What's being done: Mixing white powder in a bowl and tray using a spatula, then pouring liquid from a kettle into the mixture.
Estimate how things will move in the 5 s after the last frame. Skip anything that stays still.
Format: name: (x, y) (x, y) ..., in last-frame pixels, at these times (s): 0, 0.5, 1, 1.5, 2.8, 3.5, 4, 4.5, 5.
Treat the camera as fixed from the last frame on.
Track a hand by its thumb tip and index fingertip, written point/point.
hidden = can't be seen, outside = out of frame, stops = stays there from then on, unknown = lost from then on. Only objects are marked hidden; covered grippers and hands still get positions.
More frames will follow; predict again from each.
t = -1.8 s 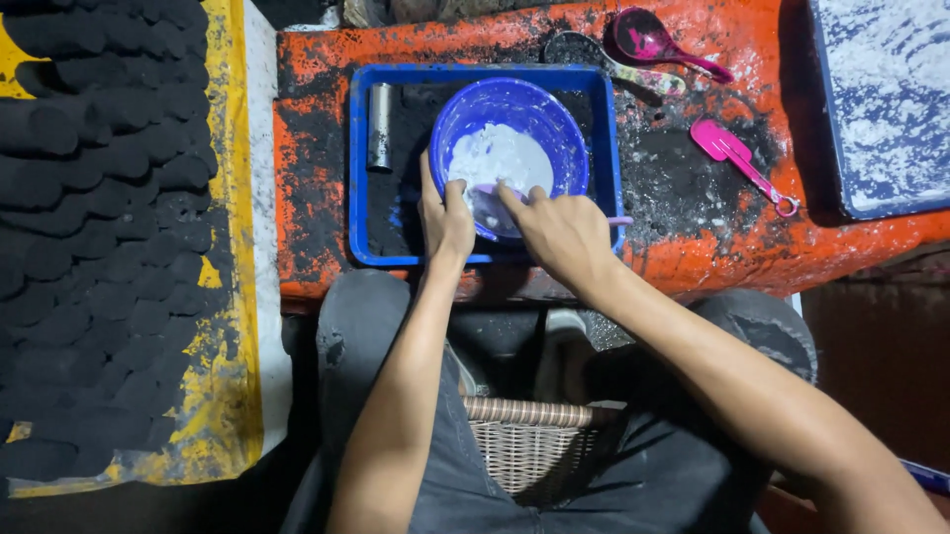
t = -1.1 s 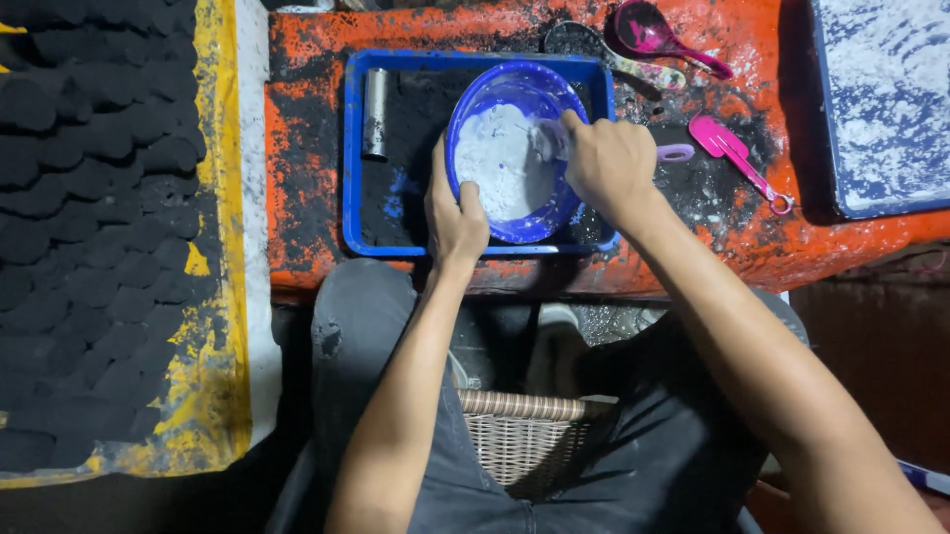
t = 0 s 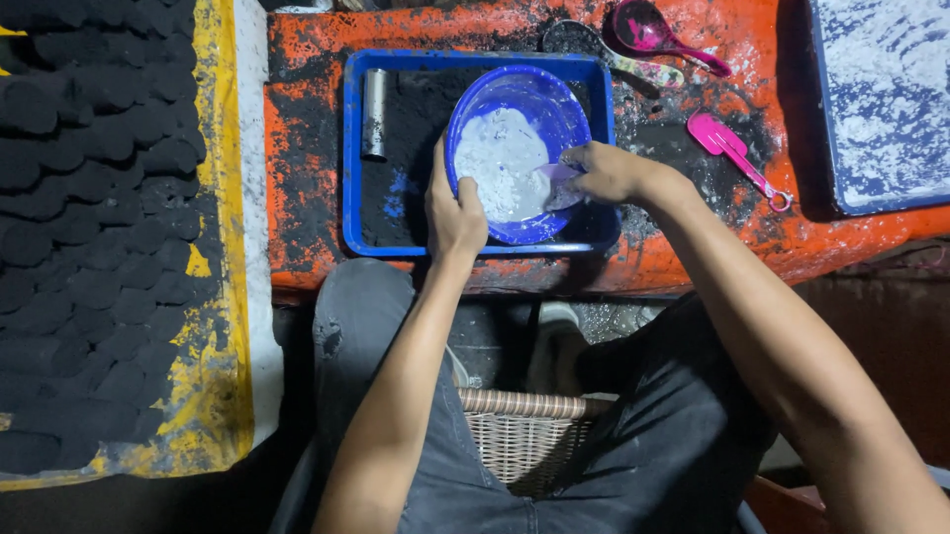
round blue plastic bowl: (518, 154) (517, 153) (517, 155) (517, 154) (513, 152) (511, 149) (507, 142) (513, 130) (510, 140)
light purple spatula: (591, 185) (583, 192) (574, 209) (574, 215) (570, 224) (563, 224) (561, 224) (568, 180) (541, 160)
left hand: (464, 181)/(451, 127) (461, 183)/(449, 129) (460, 184)/(450, 135) (457, 185)/(450, 139) (457, 185)/(446, 138) (453, 180)/(443, 136) (451, 179)/(438, 134) (451, 169)/(432, 137) (452, 170)/(435, 143)
right hand: (568, 182)/(559, 170) (561, 191)/(554, 180) (545, 211)/(544, 203) (544, 212)/(540, 208) (529, 213)/(525, 215) (521, 201)/(520, 206) (528, 203)/(525, 205) (540, 179)/(535, 161) (534, 164)/(497, 123)

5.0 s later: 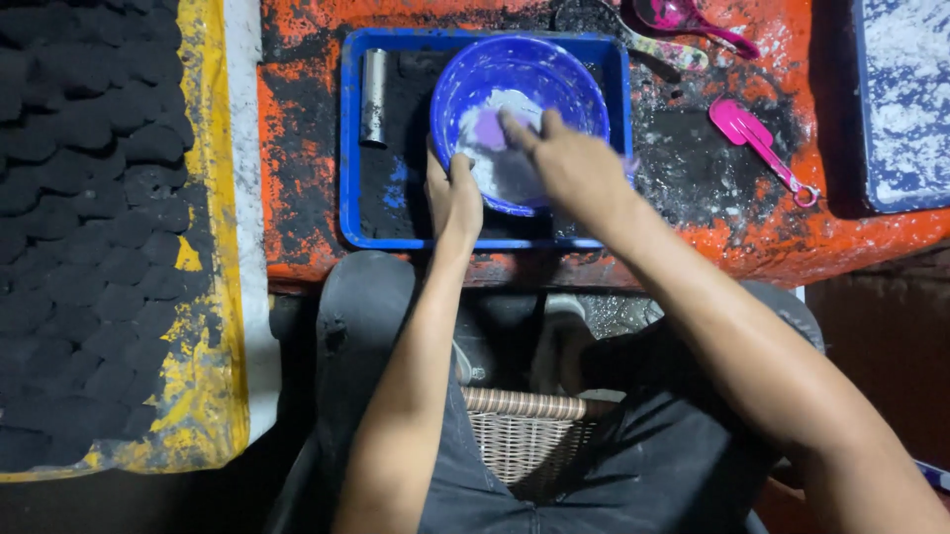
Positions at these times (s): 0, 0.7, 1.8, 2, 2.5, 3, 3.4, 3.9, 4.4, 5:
light purple spatula: (552, 147) (620, 108) (629, 101) (620, 105) (617, 111) (621, 105) (622, 107) (618, 118) (614, 110) (603, 112)
right hand: (546, 152)/(506, 106) (585, 108)/(586, 90) (572, 109)/(584, 101) (567, 114)/(586, 109) (591, 101)/(588, 109) (572, 116)/(574, 119) (557, 131)/(581, 123) (558, 109)/(602, 131) (551, 112)/(600, 129) (560, 109)/(570, 98)

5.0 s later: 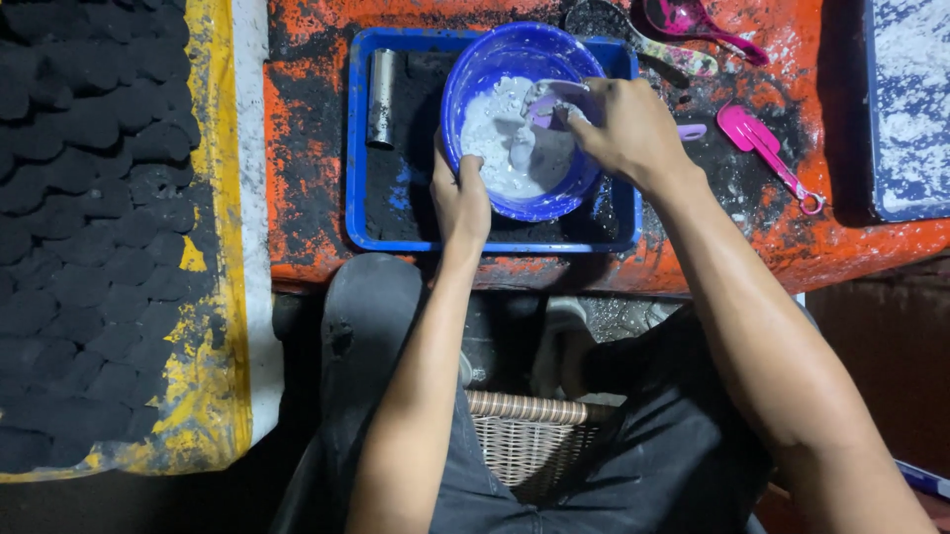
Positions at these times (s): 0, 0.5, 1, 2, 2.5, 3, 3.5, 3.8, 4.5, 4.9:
round blue plastic bowl: (524, 122) (525, 121) (524, 120) (525, 123) (524, 123) (526, 124) (525, 124) (524, 123) (538, 126) (543, 138)
light purple spatula: (612, 119) (616, 116) (603, 130) (614, 130) (611, 129) (616, 129) (601, 122) (599, 125) (623, 123) (589, 131)
left hand: (470, 158)/(451, 119) (470, 157)/(452, 118) (469, 157)/(450, 120) (471, 154)/(451, 119) (471, 155)/(451, 119) (472, 156)/(455, 118) (472, 156)/(452, 119) (472, 155)/(452, 119) (478, 160)/(459, 124) (483, 170)/(474, 134)
right hand: (568, 115)/(578, 104) (539, 125)/(590, 127) (573, 107)/(579, 133) (547, 129)/(575, 106) (562, 91)/(588, 128) (546, 118)/(588, 134) (567, 130)/(579, 103) (562, 134)/(558, 75) (592, 91)/(595, 72) (545, 131)/(553, 121)

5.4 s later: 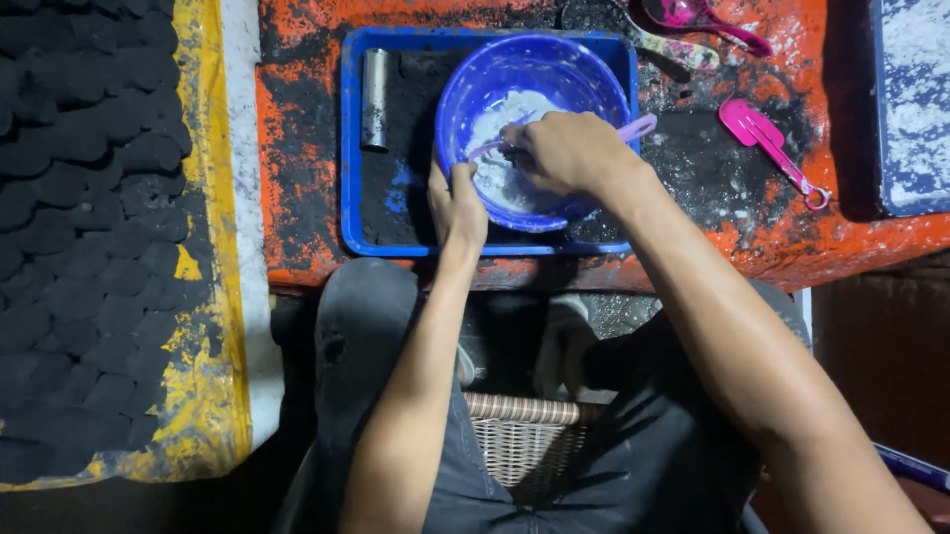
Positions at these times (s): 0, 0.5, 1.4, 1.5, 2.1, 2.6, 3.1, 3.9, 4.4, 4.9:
round blue plastic bowl: (531, 132) (502, 117) (515, 141) (514, 144) (503, 101) (511, 113) (505, 114) (519, 121) (511, 117) (507, 115)
light purple spatula: (561, 139) (621, 107) (604, 140) (600, 145) (579, 123) (629, 97) (638, 101) (599, 118) (617, 117) (603, 145)
left hand: (470, 165)/(449, 133) (451, 160)/(425, 122) (458, 176)/(444, 131) (465, 180)/(446, 128) (451, 167)/(420, 128) (454, 165)/(425, 123) (449, 165)/(420, 127) (465, 165)/(434, 122) (456, 166)/(427, 123) (459, 172)/(432, 123)
right hand: (531, 174)/(536, 153) (569, 99)/(579, 79) (554, 149)/(559, 149) (548, 152)/(548, 148) (535, 144)/(536, 129) (563, 104)/(586, 93) (544, 113)/(601, 119) (562, 143)/(551, 128) (573, 125)/(577, 119) (561, 151)/(562, 139)

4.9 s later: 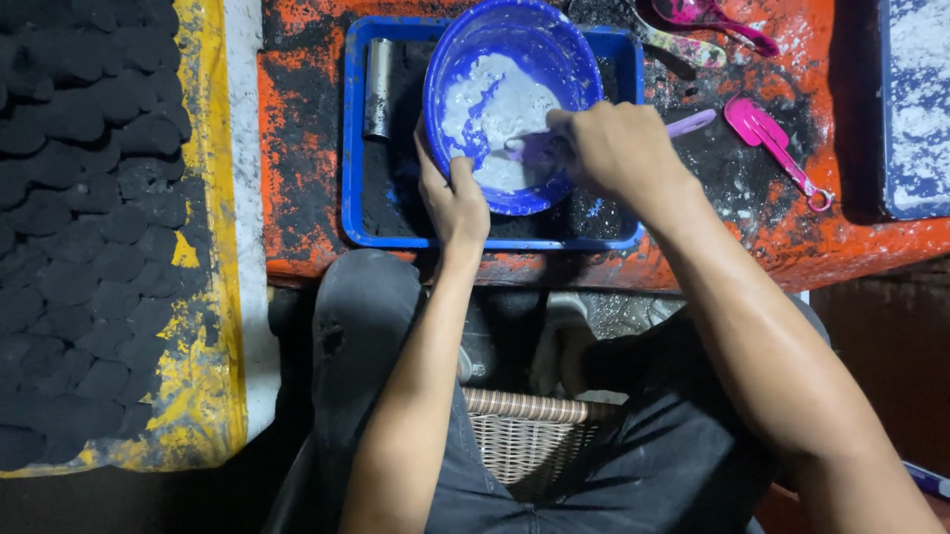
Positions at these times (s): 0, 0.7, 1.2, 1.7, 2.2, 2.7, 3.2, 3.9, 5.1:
round blue plastic bowl: (512, 107) (516, 114) (520, 125) (520, 123) (505, 111) (493, 103) (495, 109) (514, 114) (517, 128)
light purple spatula: (609, 139) (633, 113) (630, 144) (624, 150) (608, 141) (594, 146) (552, 194) (638, 101) (588, 174)
left hand: (462, 163)/(437, 113) (462, 163)/(433, 115) (468, 170)/(451, 115) (466, 166)/(449, 115) (452, 161)/(438, 122) (445, 158)/(423, 126) (444, 160)/(415, 128) (461, 168)/(432, 119) (468, 171)/(435, 122)
right hand: (566, 145)/(567, 133) (593, 76)/(600, 93) (592, 148)/(593, 138) (582, 155)/(572, 144) (571, 145)/(554, 134) (563, 144)/(539, 123) (532, 203)/(498, 186) (595, 71)/(607, 88) (559, 178)/(557, 178)

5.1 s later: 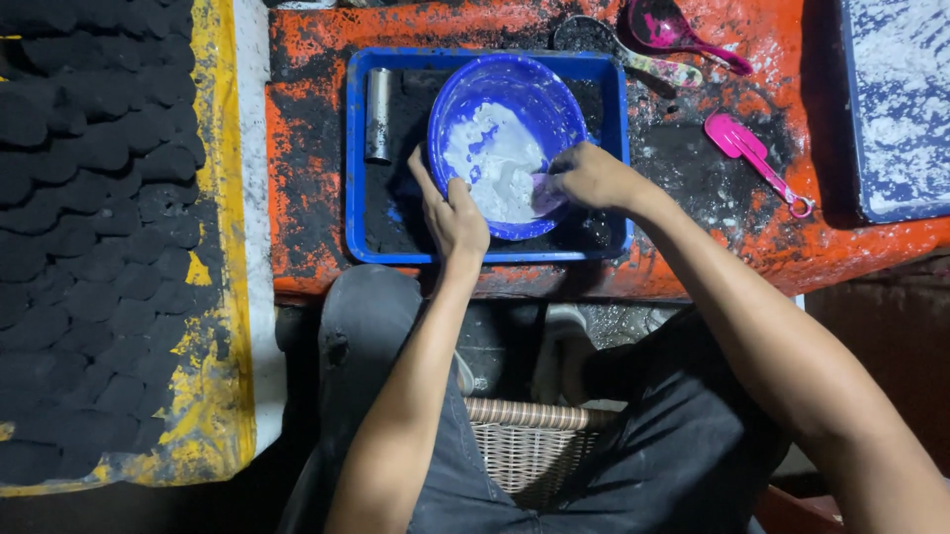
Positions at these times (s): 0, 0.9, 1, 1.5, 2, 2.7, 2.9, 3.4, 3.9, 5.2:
light purple spatula: (576, 187) (546, 181) (546, 183) (540, 182) (540, 180) (533, 169) (532, 173) (535, 178) (550, 179) (547, 179)
left hand: (462, 186)/(430, 143) (449, 184)/(432, 157) (452, 182)/(432, 155) (449, 180)/(430, 157) (453, 173)/(417, 156) (450, 164)/(412, 156) stops
right hand: (549, 191)/(548, 191) (535, 174)/(525, 175) (533, 175)/(523, 176) (517, 175)/(513, 173) (520, 208)/(518, 172) (526, 183)/(509, 154) (530, 181)/(512, 161) (530, 188)/(523, 169) (517, 196)/(518, 184) (522, 191)/(518, 190)

